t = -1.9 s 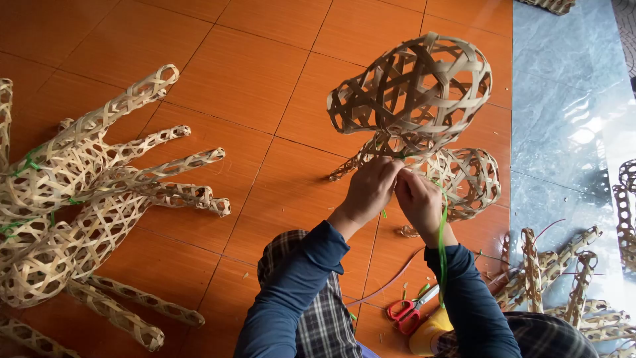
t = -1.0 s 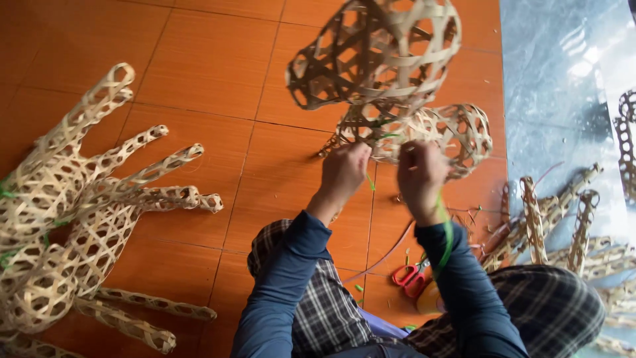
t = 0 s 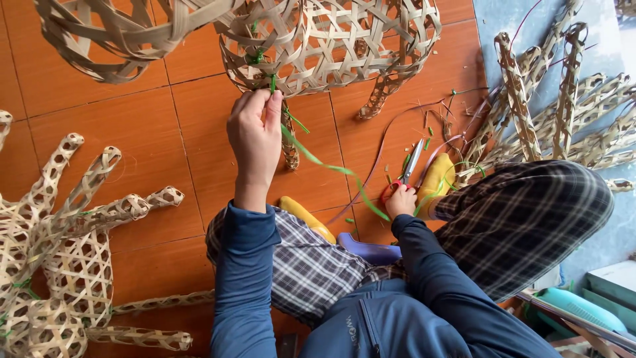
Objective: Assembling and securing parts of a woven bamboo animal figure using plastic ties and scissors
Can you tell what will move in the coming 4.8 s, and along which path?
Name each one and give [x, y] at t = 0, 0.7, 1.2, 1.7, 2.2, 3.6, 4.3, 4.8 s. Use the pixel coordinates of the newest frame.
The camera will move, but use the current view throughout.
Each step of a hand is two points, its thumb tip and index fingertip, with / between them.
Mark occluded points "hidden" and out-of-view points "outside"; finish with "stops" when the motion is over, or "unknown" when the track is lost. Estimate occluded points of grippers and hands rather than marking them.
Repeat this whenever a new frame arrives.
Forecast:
woven bamboo animal figure: [318, 45] [299, 41] [315, 59] [298, 18] [302, 43] [288, 48] [321, 13] [318, 6]
red-handled scissors: [403, 180] [346, 161] [316, 112] [341, 183] [338, 203] stops
green plastic tie length: [323, 165] [312, 188] [326, 191] hidden hidden hidden hidden hidden
left hand: [277, 91]/[279, 102] [259, 99]/[273, 109] [276, 111]/[285, 119] [231, 38]/[209, 47] [240, 88]/[236, 68] [305, 94]/[306, 88] [284, 99]/[267, 74] [279, 110]/[265, 93]
right hand: [396, 196]/[402, 190] [342, 190]/[338, 182] [317, 121]/[310, 137] [343, 195]/[347, 183] [358, 79]/[382, 66] [328, 113]/[334, 74] [331, 118]/[330, 74] [382, 146]/[378, 105]

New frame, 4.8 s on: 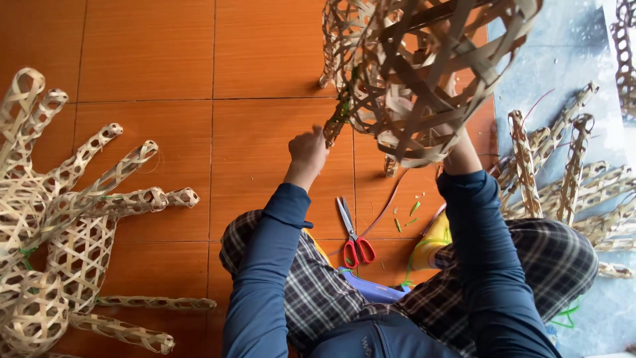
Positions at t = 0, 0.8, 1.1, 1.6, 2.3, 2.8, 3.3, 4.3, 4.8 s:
woven bamboo animal figure: [383, 70] [368, 68] [360, 77] [363, 116] [370, 108] [372, 107] [377, 105] [373, 90] [380, 100]
left hand: [324, 147]/[315, 130] [323, 133]/[308, 114] [328, 142]/[320, 124] [343, 157]/[322, 111] [350, 145]/[340, 110] [355, 140]/[348, 112] [351, 138]/[345, 111] [361, 140]/[345, 99] [336, 145]/[332, 136]
right hand: [419, 198]/[423, 161] [369, 167]/[365, 133] [376, 161]/[370, 131] [458, 117]/[481, 47] [450, 73]/outside [469, 80]/[391, 17] [488, 71]/[382, 15] [508, 108]/outside [407, 136]/[403, 133]

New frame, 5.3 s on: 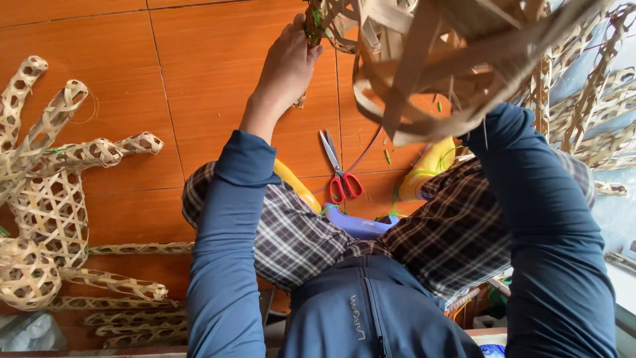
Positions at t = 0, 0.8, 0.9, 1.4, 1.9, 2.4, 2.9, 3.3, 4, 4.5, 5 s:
woven bamboo animal figure: [388, 25] outside outside [285, 3] [312, 15] [335, 20] [242, 17] [276, 5] [276, 27] [268, 51] [292, 9]
left hand: [317, 41]/[317, 35] [349, 57]/[344, 53] [353, 52]/[348, 48] [267, 13]/[263, 27] [231, 38]/outside [252, 39]/outside outside [297, 86]/[302, 59] [336, 100]/[354, 83] [338, 112]/[349, 98] [327, 90]/[338, 85]
right hand: [400, 56]/[414, 31] [376, 80]/[380, 28] [348, 88]/[355, 48] [344, 87]/[355, 65] [389, 64]/[408, 67] [368, 123]/[372, 125] [332, 139]/[327, 124] [388, 112]/[384, 102] [429, 94]/[430, 78] [463, 93]/[455, 95] [519, 177]/[531, 169]

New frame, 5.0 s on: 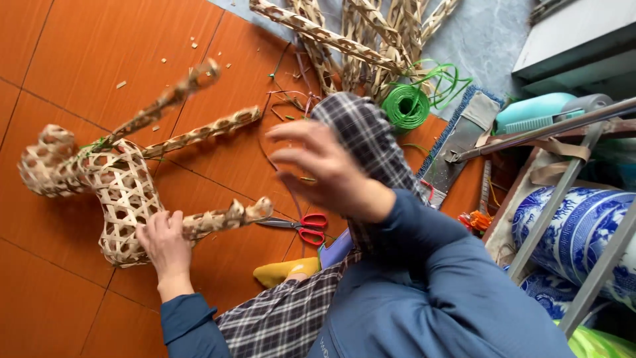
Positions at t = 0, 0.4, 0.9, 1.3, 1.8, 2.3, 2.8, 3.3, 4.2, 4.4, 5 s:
red-handled scissors: [297, 226] [297, 226] [297, 226] [297, 226] [297, 226] [297, 226] [297, 226] [297, 226] [288, 203] [297, 201] [276, 235]
roll of green plastic ribbon: [405, 106] [401, 103] [408, 105] [428, 111] stops
short thin bamboo strip: hidden hidden hidden hidden hidden hidden hidden hidden [112, 236] [98, 246] [132, 229]
left hand: [184, 225]/[181, 215] [196, 239]/[178, 225] [192, 271]/[184, 266] [189, 271]/[181, 263] [181, 278]/[173, 270] [180, 293]/[170, 285] [184, 299]/[174, 290] [150, 232]/[154, 211] [134, 257]/[132, 256] [125, 267]/[124, 262] [147, 252]/[148, 249]
right hand: [276, 170]/[268, 159] [398, 119]/[403, 105] [406, 118]/[410, 92] [370, 114]/[360, 96] [320, 117]/[321, 117] [322, 81]/[322, 84] [257, 120]/[252, 113] [170, 173]/[179, 174] [315, 202]/[313, 197] [318, 198]/[309, 196] [299, 236]/[294, 232]

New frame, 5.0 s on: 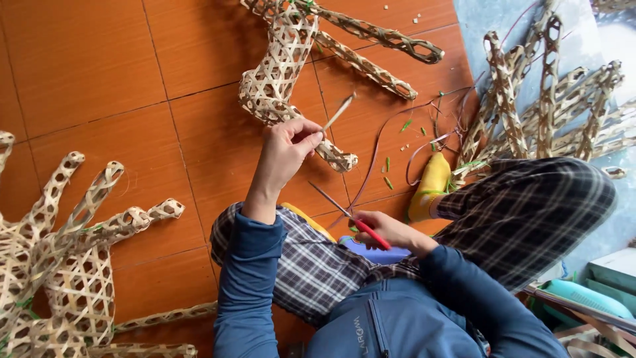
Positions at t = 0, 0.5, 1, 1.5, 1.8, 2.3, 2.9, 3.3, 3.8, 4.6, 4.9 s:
woven bamboo animal figure: [283, 60] [283, 60] [283, 60] [283, 60] [283, 60] [268, 88] [268, 82] [265, 81] [292, 72] [303, 81] [304, 83]
red-handled scissors: [353, 219] [403, 185] [407, 168] [408, 154] stops
short thin bamboo strip: [338, 113] [376, 171] [367, 126] [367, 159] [346, 187] [347, 177] [346, 171] [352, 176] [349, 182] [344, 196] [342, 199]
left hand: [321, 135]/[324, 134] [358, 182]/[363, 180] [364, 151]/[363, 148] [357, 187]/[360, 187] [334, 191]/[334, 190] [332, 157]/[331, 161] [342, 156]/[334, 153] [330, 136]/[310, 145] [327, 146]/[325, 142] [322, 165]/[330, 142] [322, 165]/[329, 142]
right hand: [359, 237]/[353, 230] [410, 197]/[392, 202] [398, 173]/[400, 173] [361, 173]/[360, 174] [352, 181]/[349, 184] [350, 180]/[349, 185] [349, 175]/[348, 178] [363, 187]/[365, 186] [364, 174]/[368, 172] [348, 187]/[350, 179] [348, 192]/[349, 186]

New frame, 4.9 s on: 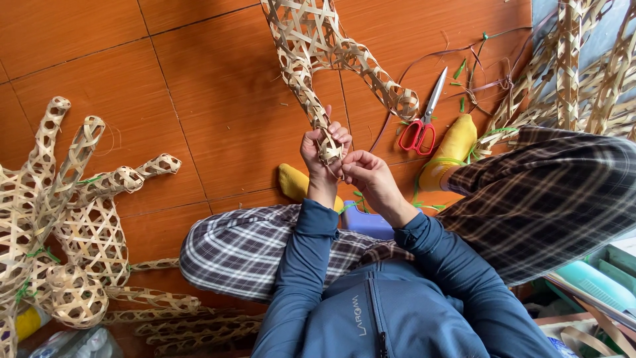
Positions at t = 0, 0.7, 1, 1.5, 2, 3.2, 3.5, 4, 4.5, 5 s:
woven bamboo animal figure: [303, 30] [303, 30] [301, 32] [295, 33] [290, 33] [261, 25] [234, 5] [223, 15] [215, 22] [202, 39]
short thin bamboo strip: [335, 173] [334, 171] [334, 165] [342, 160] [337, 157] hidden hidden hidden hidden hidden
left hand: [318, 131]/[329, 105] [317, 129]/[327, 105] [319, 129]/[329, 105] [320, 125]/[330, 104] [320, 124]/[329, 103] [328, 111]/[332, 107] [319, 102]/[320, 102] [319, 102]/[321, 97] [321, 102]/[321, 100] [329, 103]/[329, 105]
right hand: [342, 167]/[344, 159] [340, 167]/[342, 160] [342, 160]/[342, 151] [342, 167]/[345, 158] [341, 159]/[342, 155] [335, 154]/[344, 126] [340, 150]/[344, 125] [345, 146]/[343, 132] [346, 148]/[340, 142] [348, 147]/[344, 145]

